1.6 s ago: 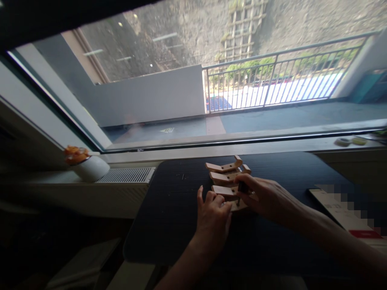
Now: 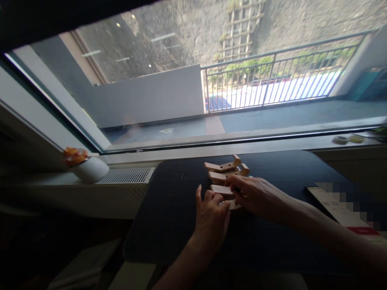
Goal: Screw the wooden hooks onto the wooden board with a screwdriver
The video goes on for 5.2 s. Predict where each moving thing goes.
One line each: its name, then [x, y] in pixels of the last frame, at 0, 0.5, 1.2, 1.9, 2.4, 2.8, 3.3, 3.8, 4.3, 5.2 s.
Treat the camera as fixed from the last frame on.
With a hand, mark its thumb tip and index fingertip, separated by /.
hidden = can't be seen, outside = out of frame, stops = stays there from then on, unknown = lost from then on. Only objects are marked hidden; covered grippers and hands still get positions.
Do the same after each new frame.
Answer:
right hand: [237, 189]/[227, 188] [237, 194]/[232, 194] [238, 190]/[227, 188] [234, 187]/[228, 184] [235, 189]/[226, 186] [241, 193]/[232, 193] [237, 190]/[231, 191] [235, 188]/[234, 191] [237, 188]/[233, 189] [242, 188]/[238, 189]

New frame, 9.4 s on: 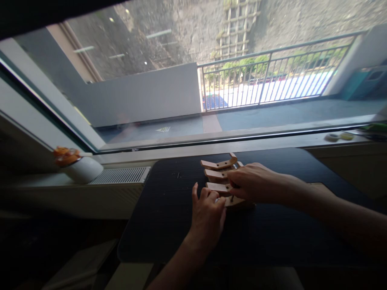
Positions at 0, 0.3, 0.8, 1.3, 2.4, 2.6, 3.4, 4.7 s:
left hand: [223, 207]/[227, 205] [223, 206]/[227, 204] [223, 207]/[226, 205] [219, 209]/[224, 195] stops
right hand: [230, 187]/[234, 188] [238, 189]/[230, 188] [225, 180]/[232, 184] [231, 183]/[224, 174] [237, 182]/[231, 172] [238, 184]/[230, 172] [236, 184]/[230, 175] [236, 181]/[230, 171]

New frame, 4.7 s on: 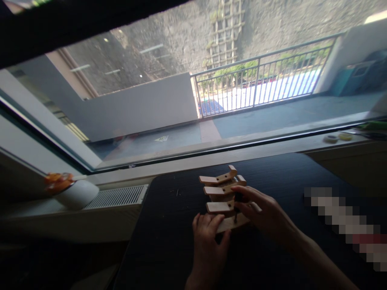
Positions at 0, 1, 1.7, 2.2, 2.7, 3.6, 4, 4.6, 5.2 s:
left hand: [223, 229]/[225, 216] [224, 229]/[225, 217] [223, 229]/[225, 217] [223, 228]/[225, 217] [223, 229]/[225, 217] [223, 229]/[225, 217] [223, 229]/[225, 217] [236, 210]/[237, 208] [234, 212]/[238, 211]
right hand: [238, 202]/[231, 190] [242, 203]/[232, 193] [239, 205]/[233, 198] [240, 204]/[233, 197] [241, 205]/[228, 193] [238, 207]/[232, 198] stops

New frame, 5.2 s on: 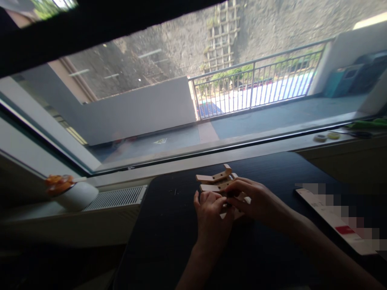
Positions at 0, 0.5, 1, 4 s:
left hand: [228, 206]/[231, 205] [228, 206]/[231, 204] [228, 207]/[232, 205] [229, 212]/[235, 212]
right hand: [229, 198]/[224, 194] [229, 198]/[222, 195] [228, 200]/[225, 202] [234, 204]/[233, 207]

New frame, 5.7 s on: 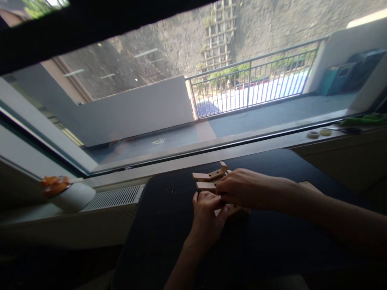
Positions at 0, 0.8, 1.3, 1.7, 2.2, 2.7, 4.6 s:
left hand: [224, 207]/[231, 205] [221, 214]/[224, 206] [222, 217]/[224, 210] [227, 208]/[228, 206] [226, 205]/[230, 203] [225, 206]/[228, 208] [224, 208]/[226, 211]

